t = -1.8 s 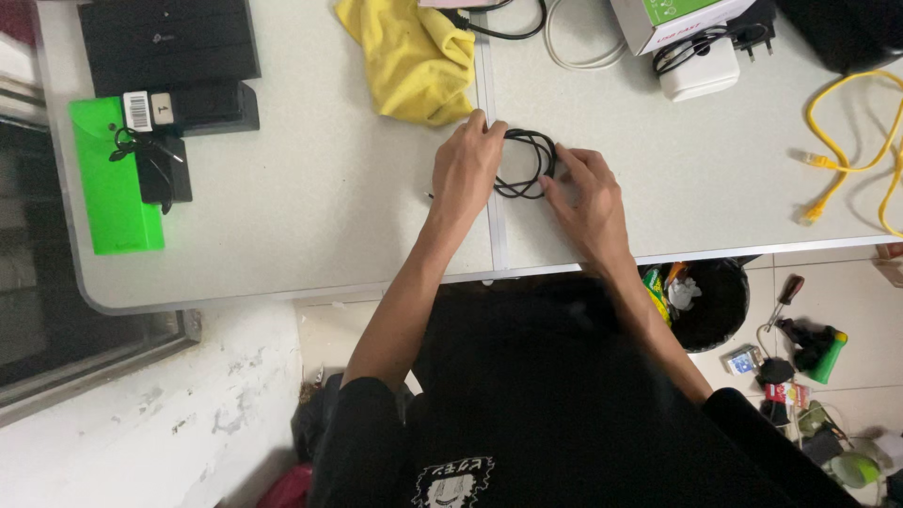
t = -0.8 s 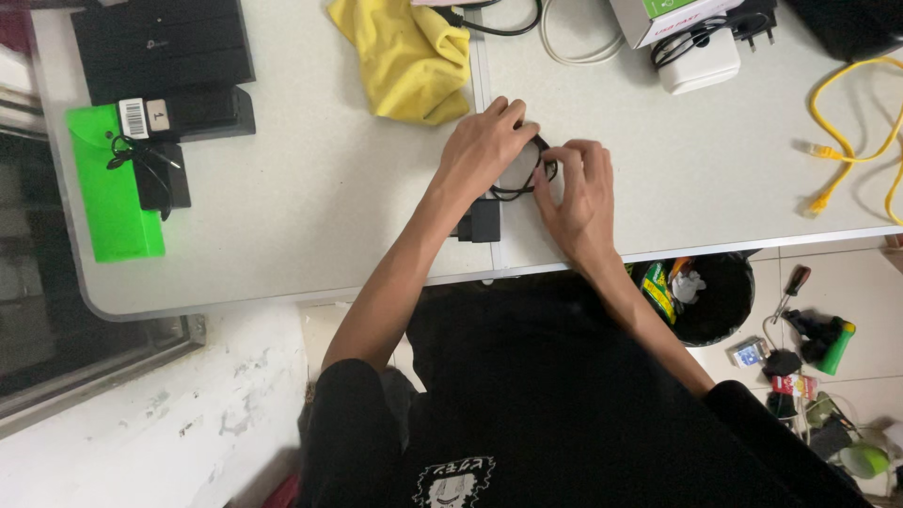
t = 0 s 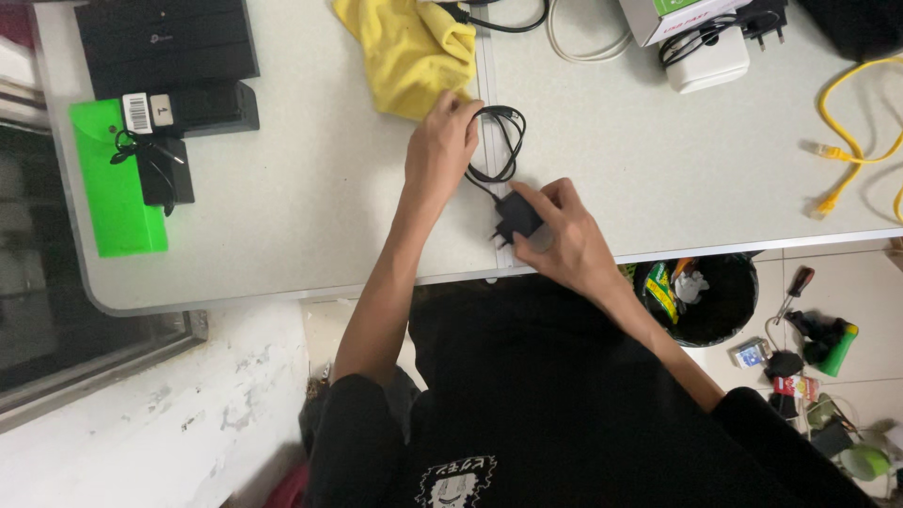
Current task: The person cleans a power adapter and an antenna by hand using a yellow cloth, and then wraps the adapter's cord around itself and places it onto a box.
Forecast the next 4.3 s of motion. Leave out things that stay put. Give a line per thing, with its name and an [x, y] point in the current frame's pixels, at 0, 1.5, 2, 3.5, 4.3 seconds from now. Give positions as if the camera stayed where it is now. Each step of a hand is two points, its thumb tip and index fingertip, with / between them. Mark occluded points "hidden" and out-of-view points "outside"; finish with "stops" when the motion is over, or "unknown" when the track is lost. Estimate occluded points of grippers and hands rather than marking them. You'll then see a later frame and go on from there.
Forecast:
black power adapter with coiled cord: [509, 190] [494, 166] [512, 145] [505, 157] [500, 140]
left hand: [474, 120]/[478, 102] [478, 141]/[490, 124] [477, 119]/[487, 101] [489, 147]/[481, 116] [483, 155]/[470, 123]
right hand: [518, 244]/[517, 185] [503, 171]/[502, 138] [527, 153]/[530, 117] [534, 156]/[533, 121] [521, 149]/[529, 101]

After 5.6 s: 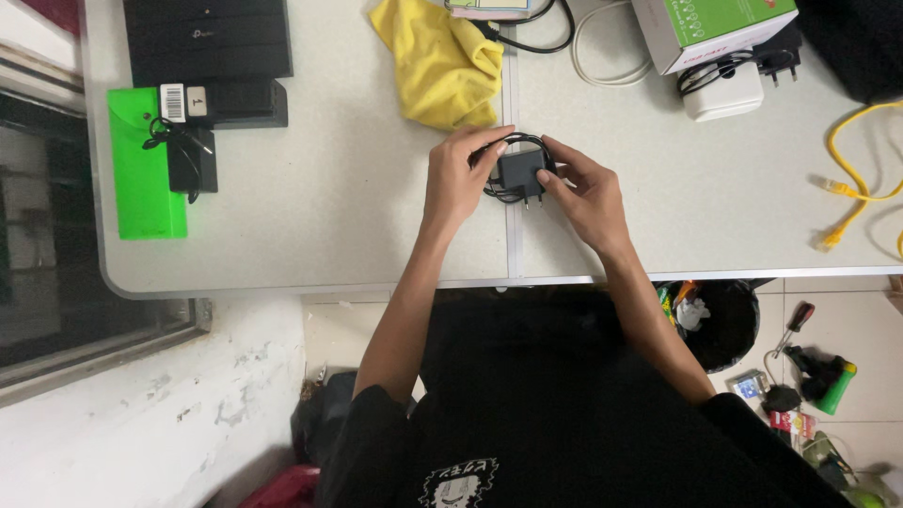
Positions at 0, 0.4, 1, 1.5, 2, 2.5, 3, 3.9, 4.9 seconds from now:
black power adapter with coiled cord: [519, 169] [527, 155] [459, 170] [315, 174] [252, 167] [228, 150] [223, 148] [225, 160] [251, 145]
left hand: [504, 145]/[508, 126] [496, 159]/[483, 131] [432, 180]/[414, 151] [327, 206]/[274, 176] [273, 199]/[210, 170] [256, 188]/[230, 165] [253, 178]/[226, 161] [164, 233]/[142, 206] [455, 144]/[461, 135]
right hand: [539, 177]/[546, 136] [548, 162]/[555, 129] [482, 174]/[480, 142] [337, 167]/[330, 141] [269, 165]/[254, 138] [278, 173]/[255, 147] [276, 175]/[249, 143] [268, 205]/[235, 176] [490, 127]/[492, 121]

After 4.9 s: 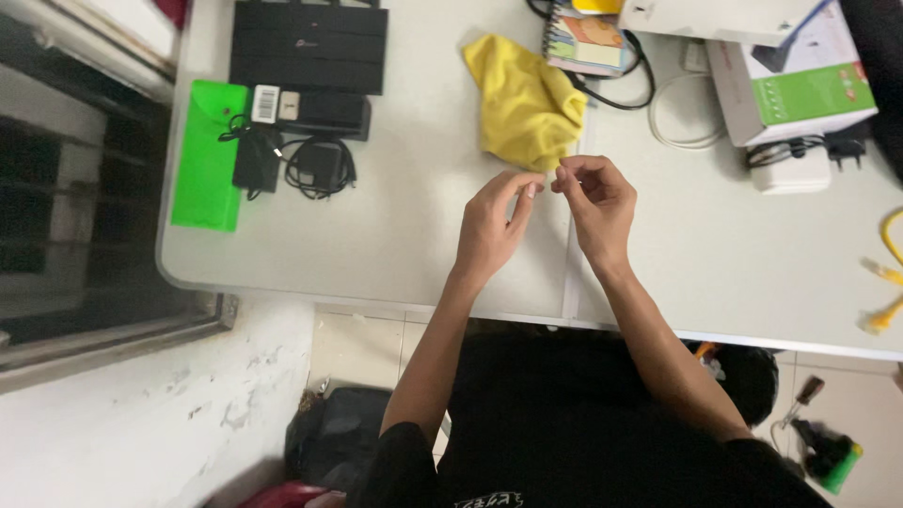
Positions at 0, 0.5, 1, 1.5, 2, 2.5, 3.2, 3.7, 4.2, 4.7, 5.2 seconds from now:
white router with strapped-on black adapter: [789, 159] [789, 159] [789, 159] [772, 161] [769, 184] [747, 216] [618, 202] [615, 201] [609, 201] [615, 201] [616, 202]
left hand: [533, 183]/[539, 176] [634, 207]/[641, 201] [649, 210]/[657, 207] [736, 197]/[773, 157] [729, 182]/[786, 136] [729, 181]/[737, 150] [639, 241]/[636, 188] [598, 229]/[597, 188] [590, 222]/[593, 201] [593, 219]/[591, 208] [619, 265]/[651, 167]
right hand: [561, 171]/[563, 165] [661, 198]/[651, 200] [721, 216]/[717, 211] [817, 182]/[823, 175] [800, 213]/[804, 216] [787, 252]/[796, 244] [647, 238]/[661, 221] [685, 222]/[688, 207] [632, 213]/[631, 197] [648, 214]/[661, 189] [648, 234]/[702, 184]

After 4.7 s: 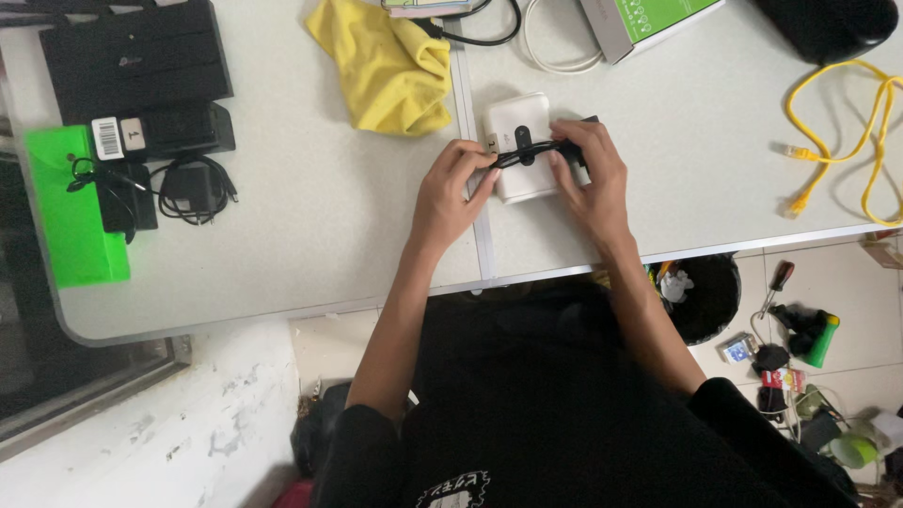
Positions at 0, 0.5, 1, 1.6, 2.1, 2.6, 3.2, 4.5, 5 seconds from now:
white router with strapped-on black adapter: [522, 147] [532, 146] [526, 151] [516, 164] [531, 162] [530, 158] [532, 158] [524, 163] [524, 163]
yellow cloth: [385, 68] [385, 68] [385, 68] [385, 68] [385, 68] [385, 68] [385, 68] [386, 60] [421, 75]
left hand: [497, 173]/[492, 162] [537, 214]/[539, 105] [523, 211]/[542, 139] [519, 184]/[521, 137] [501, 178]/[491, 132] [510, 202]/[491, 127] [501, 177]/[480, 119] [431, 125]/[430, 98] [396, 123]/[394, 106]
right hand: [551, 155]/[556, 126] [564, 174]/[601, 110] [571, 172]/[577, 123] [572, 159]/[603, 112] [562, 166]/[575, 124] [535, 202]/[554, 129] [548, 182]/[566, 125] [568, 174]/[578, 128] [525, 186]/[529, 137]

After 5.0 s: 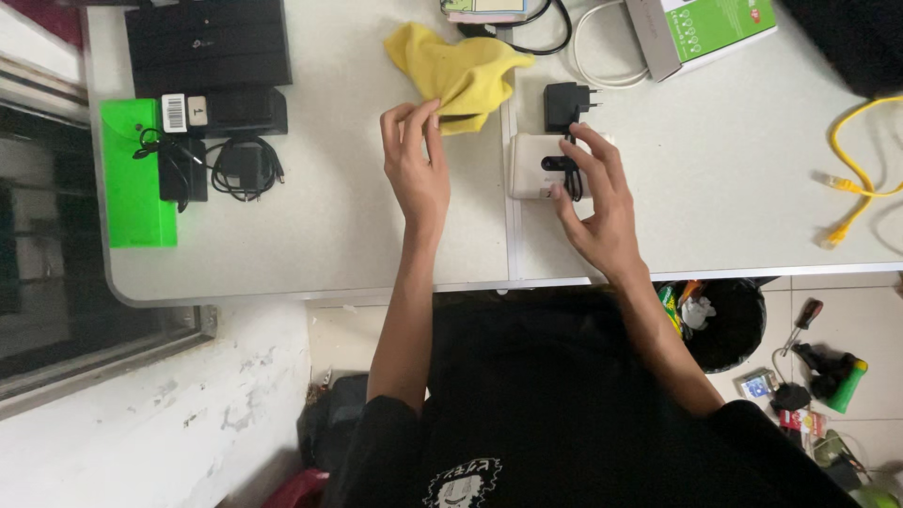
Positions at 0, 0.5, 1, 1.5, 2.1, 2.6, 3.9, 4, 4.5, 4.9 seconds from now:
white router with strapped-on black adapter: [559, 167] [559, 167] [562, 157] [554, 160] [552, 151] [559, 140] [559, 142] [556, 142] [543, 145] [544, 147]
yellow cloth: [460, 76] [617, 126] [655, 159] [626, 158] [620, 151] [633, 163] [633, 121] [620, 121] [612, 145] [612, 127]
left hand: [434, 118]/[435, 102] [601, 179]/[615, 164] [559, 195]/[569, 144] [554, 195]/[569, 142] [551, 185]/[562, 132] [553, 174]/[562, 125] [553, 178]/[559, 124] stops
right hand: [554, 189]/[563, 141] [618, 179]/[657, 130] [637, 178]/[663, 146] [574, 185]/[581, 147] [576, 154]/[584, 119] [593, 203]/[587, 164] [609, 127]/[619, 89] [592, 126]/[599, 88] [575, 169]/[577, 129] [570, 140]/[574, 101]

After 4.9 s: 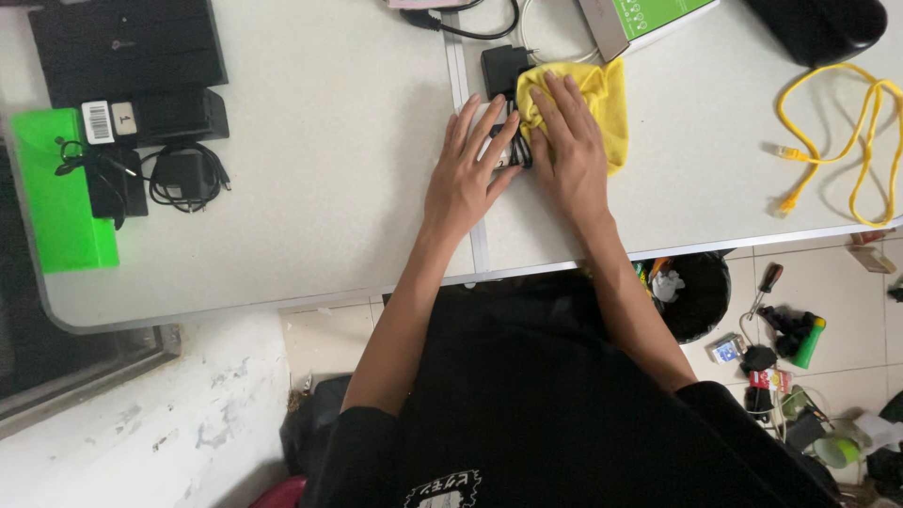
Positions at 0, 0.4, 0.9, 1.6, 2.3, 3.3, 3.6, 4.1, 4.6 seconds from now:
white router with strapped-on black adapter: [508, 137] [514, 132] [512, 138] [512, 131] [516, 129] [513, 130] [508, 134] [500, 125] [492, 116]
yellow cloth: [576, 113] [594, 146] [583, 119] [590, 140] [597, 148] [594, 142] [596, 140] [532, 130] [536, 152]
left hand: [519, 170]/[517, 112] [520, 167]/[518, 112] [519, 169]/[519, 115] [520, 169]/[519, 114] [522, 167]/[520, 112] [518, 167]/[511, 109] [480, 175]/[454, 99] [476, 178]/[455, 104] [471, 178]/[456, 104]
right hand: [536, 128]/[536, 87] [559, 186]/[558, 150] [543, 130]/[544, 92] [545, 169]/[545, 128] [552, 185]/[546, 146] [552, 179]/[547, 143] [574, 168]/[580, 133] [475, 155]/[470, 118] [494, 194]/[476, 156]

